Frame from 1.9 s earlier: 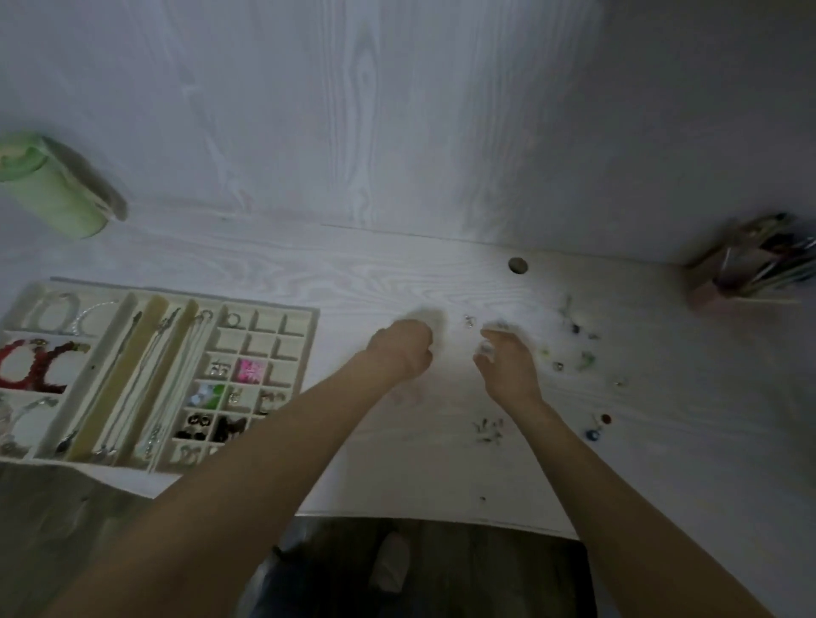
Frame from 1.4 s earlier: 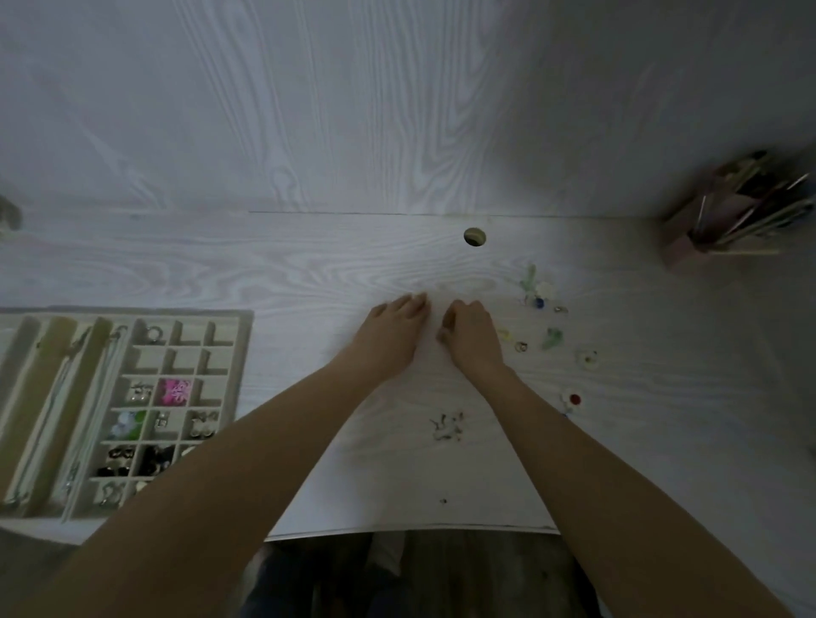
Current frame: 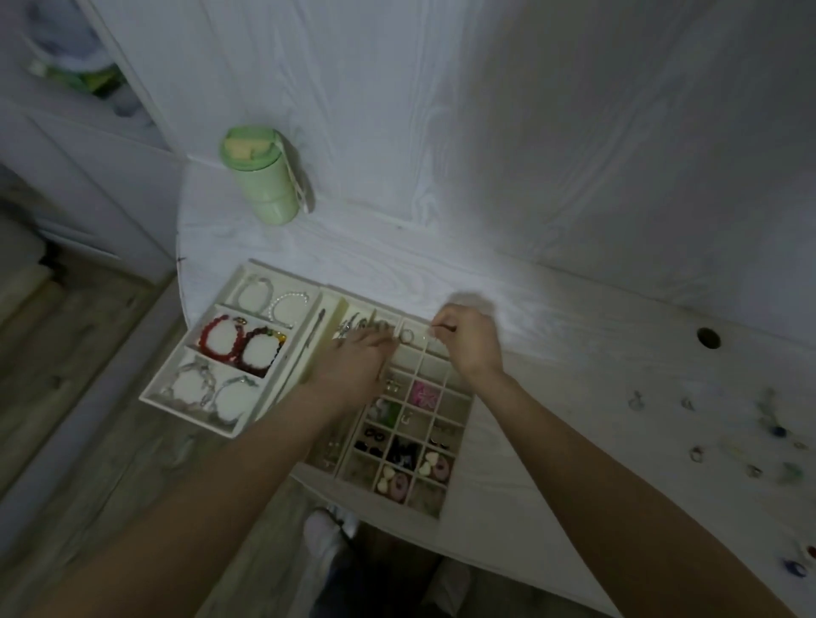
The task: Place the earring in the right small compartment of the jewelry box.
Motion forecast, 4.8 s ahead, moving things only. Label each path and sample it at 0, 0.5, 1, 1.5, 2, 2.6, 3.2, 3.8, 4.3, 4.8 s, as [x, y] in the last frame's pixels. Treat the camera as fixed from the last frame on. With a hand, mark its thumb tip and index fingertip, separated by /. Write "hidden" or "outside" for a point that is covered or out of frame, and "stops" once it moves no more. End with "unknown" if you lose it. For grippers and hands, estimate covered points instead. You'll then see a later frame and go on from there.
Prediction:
silver hoop ring: [430, 331] [413, 340] [417, 340] [418, 339] [419, 338] hidden hidden hidden hidden [419, 340]
left hand: [379, 370]/[400, 329] [371, 372]/[399, 329] [371, 374]/[399, 329] [371, 375]/[399, 331] [375, 375]/[399, 332] [376, 375]/[399, 335] [374, 370]/[400, 335] [374, 375]/[398, 334] [411, 344]/[424, 340] [629, 387]/[634, 372]
right hand: [432, 327]/[429, 331] [427, 337]/[417, 334] [436, 336]/[428, 341] [428, 331]/[424, 321] [429, 331]/[432, 295] [423, 331]/[433, 313] [428, 331]/[426, 334] [417, 335]/[421, 341] [494, 340]/[473, 337] [700, 433]/[688, 396]

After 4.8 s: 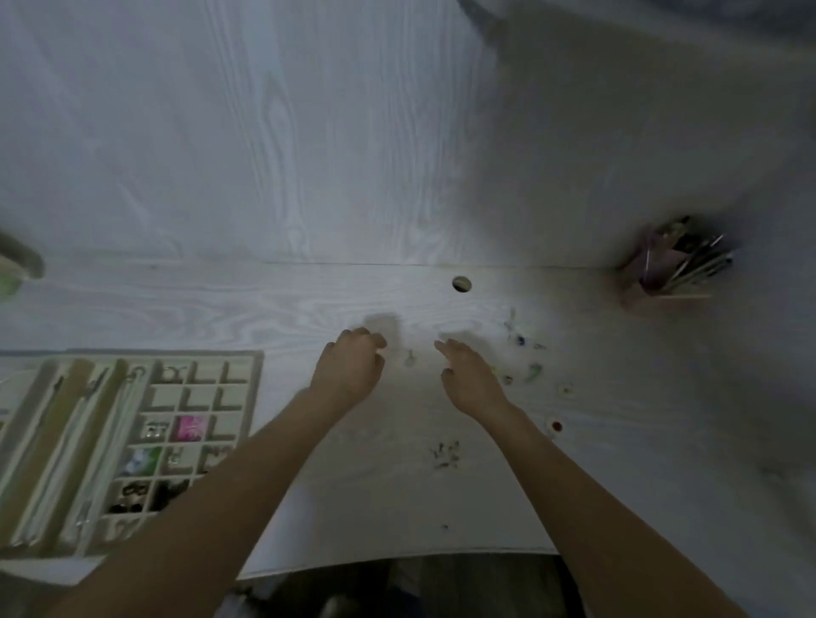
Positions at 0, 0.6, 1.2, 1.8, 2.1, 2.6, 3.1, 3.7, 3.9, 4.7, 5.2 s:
small silver drop earring: [411, 358] hidden hidden [358, 374] [283, 399] [183, 434] [173, 454] [168, 468] stops
left hand: [371, 349]/[383, 334] [392, 371]/[404, 344] [400, 358]/[397, 352] [350, 376]/[360, 371] [280, 403]/[271, 394] [91, 466]/[140, 414] [87, 502]/[140, 429] [78, 504]/[132, 435] [75, 506]/[132, 437] [81, 499]/[136, 438] [86, 496]/[134, 437]
right hand: [447, 366]/[438, 339] [430, 359]/[413, 345] [434, 357]/[427, 357] [375, 371]/[371, 370] [284, 395]/[284, 395] [196, 425]/[190, 430] [185, 441]/[182, 448] [186, 453]/[175, 465] [180, 457]/[183, 472] [209, 450]/[196, 473] [201, 452]/[193, 466]

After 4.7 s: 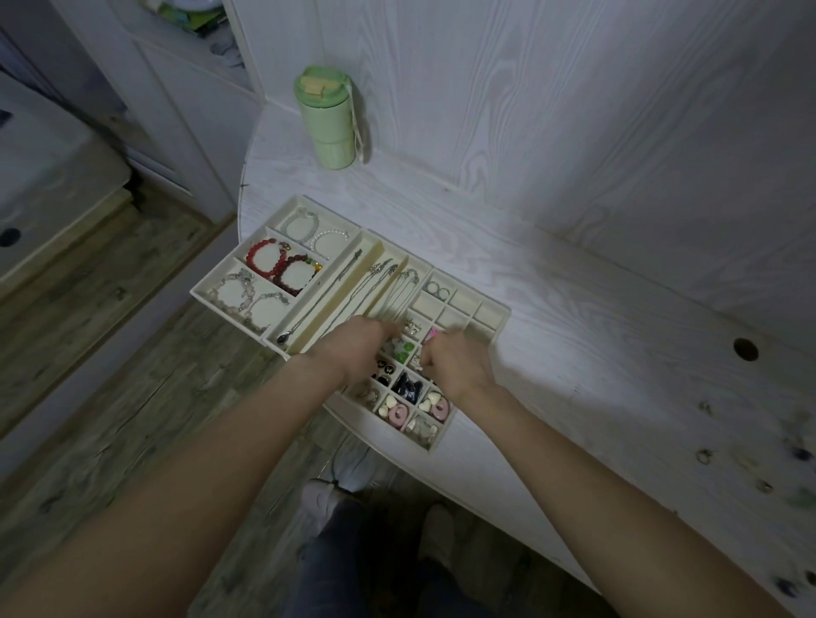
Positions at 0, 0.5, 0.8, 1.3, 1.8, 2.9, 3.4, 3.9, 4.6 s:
thin small ring: hidden hidden hidden hidden hidden [462, 323] [466, 339] [469, 343] [466, 352]
left hand: [359, 350]/[401, 325] [363, 350]/[402, 324] [363, 350]/[401, 326] [362, 349]/[402, 326] [398, 337]/[426, 323] [470, 327]/[465, 335] [462, 336]/[465, 342] [461, 336]/[459, 343] [462, 344]/[458, 337]
right hand: [446, 368]/[434, 380] [438, 365]/[430, 372] [426, 363]/[411, 353] [431, 362]/[424, 365] [457, 338]/[441, 317] [468, 329]/[466, 322] [470, 345]/[473, 337] [474, 348]/[477, 344] [477, 351]/[472, 356]

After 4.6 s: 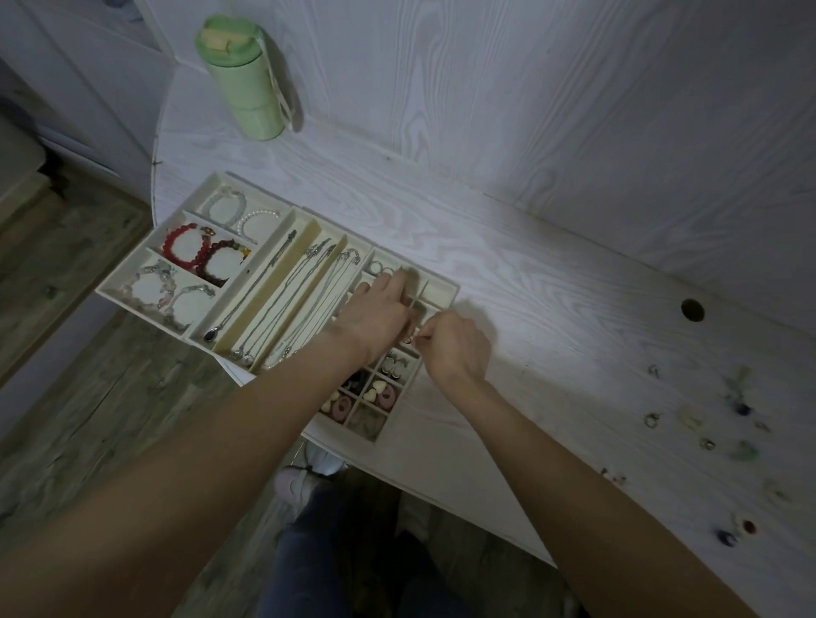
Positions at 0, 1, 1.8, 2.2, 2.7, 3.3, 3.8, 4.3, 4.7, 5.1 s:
silver ring with stone: [651, 419] [651, 419] [651, 419] [651, 419] [651, 419] [658, 414] [636, 395] [484, 320] [432, 304] [431, 309]
left hand: [407, 327]/[403, 319] [380, 340]/[407, 321] [390, 342]/[399, 324] [409, 340]/[430, 321] [631, 403]/[623, 389] [659, 409]/[642, 399] [618, 380]/[624, 393] [469, 316]/[475, 318] [409, 296]/[416, 301] [420, 302]/[423, 289]
right hand: [423, 333]/[419, 339] [431, 337]/[422, 349] [427, 334]/[423, 322] [437, 351]/[439, 322] [667, 424]/[664, 400] [665, 413]/[658, 412] [638, 390]/[641, 394] [488, 324]/[486, 321] [435, 309]/[432, 310] [449, 308]/[441, 315]

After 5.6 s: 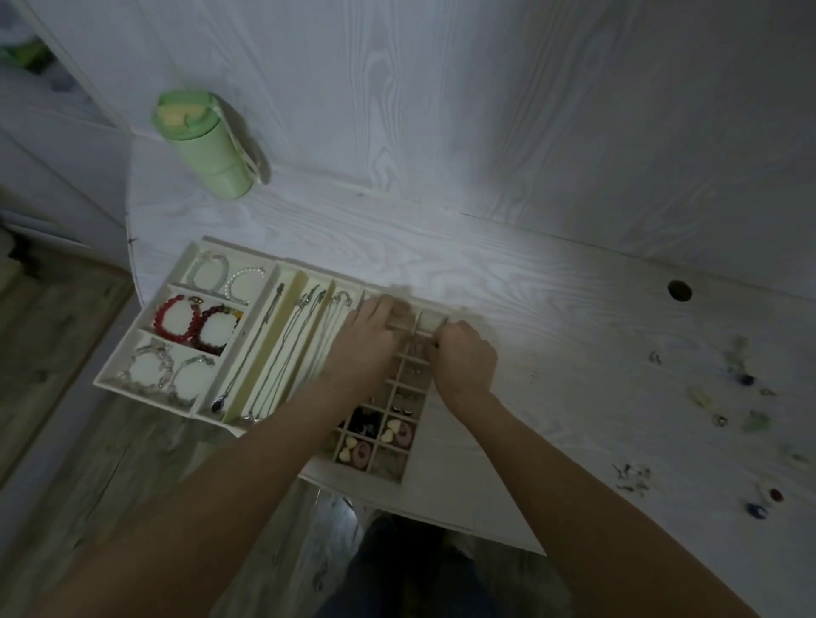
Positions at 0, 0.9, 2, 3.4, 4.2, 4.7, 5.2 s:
small silver earring: [654, 357] [654, 357] [654, 357] hidden [583, 347] [510, 361] [434, 392]
small dark metal ring: [720, 419] [720, 419] [720, 419] [726, 400] hidden hidden hidden
left hand: [381, 362]/[405, 336] [397, 355]/[412, 333] [468, 344]/[491, 315] [644, 359]/[642, 351] [583, 339]/[585, 341] [505, 355]/[508, 353] [362, 369]/[376, 354]
right hand: [443, 340]/[440, 349] [437, 339]/[435, 343] [540, 337]/[533, 329] [726, 402]/[735, 403] [590, 341]/[590, 347] [512, 360]/[516, 354] [434, 396]/[432, 396]

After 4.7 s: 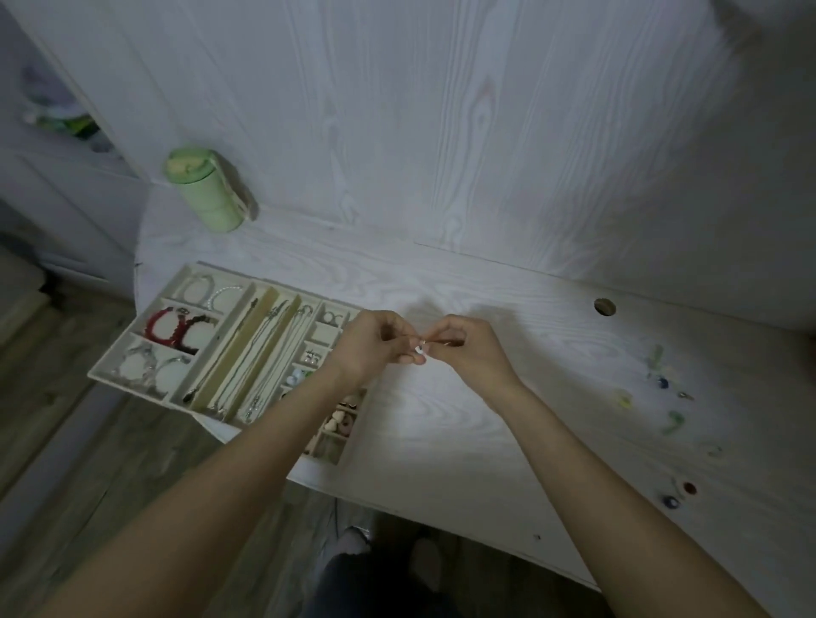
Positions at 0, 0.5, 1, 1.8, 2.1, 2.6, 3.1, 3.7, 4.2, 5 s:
small silver earring: [420, 348] [359, 376] [327, 382] [324, 389] [327, 388] [327, 392] [327, 392] [327, 392] [327, 392] hidden
small dark metal ring: hidden hidden hidden hidden hidden hidden [336, 355] [352, 353] [364, 338] hidden
left hand: [415, 343]/[415, 340] [299, 355]/[314, 345] [249, 389]/[293, 354] [257, 387]/[294, 352] [263, 387]/[294, 352] [282, 375]/[303, 356] [336, 361]/[342, 353] [352, 357]/[351, 356] [359, 340]/[359, 342] [366, 342]/[364, 324]
right hand: [420, 346]/[421, 341] [359, 379]/[355, 377] [326, 383]/[328, 378] [347, 385]/[337, 402] [349, 384]/[336, 390] [341, 360]/[334, 361] [341, 367]/[336, 343] [357, 357]/[359, 354] [374, 344]/[365, 346] [376, 344]/[380, 342]

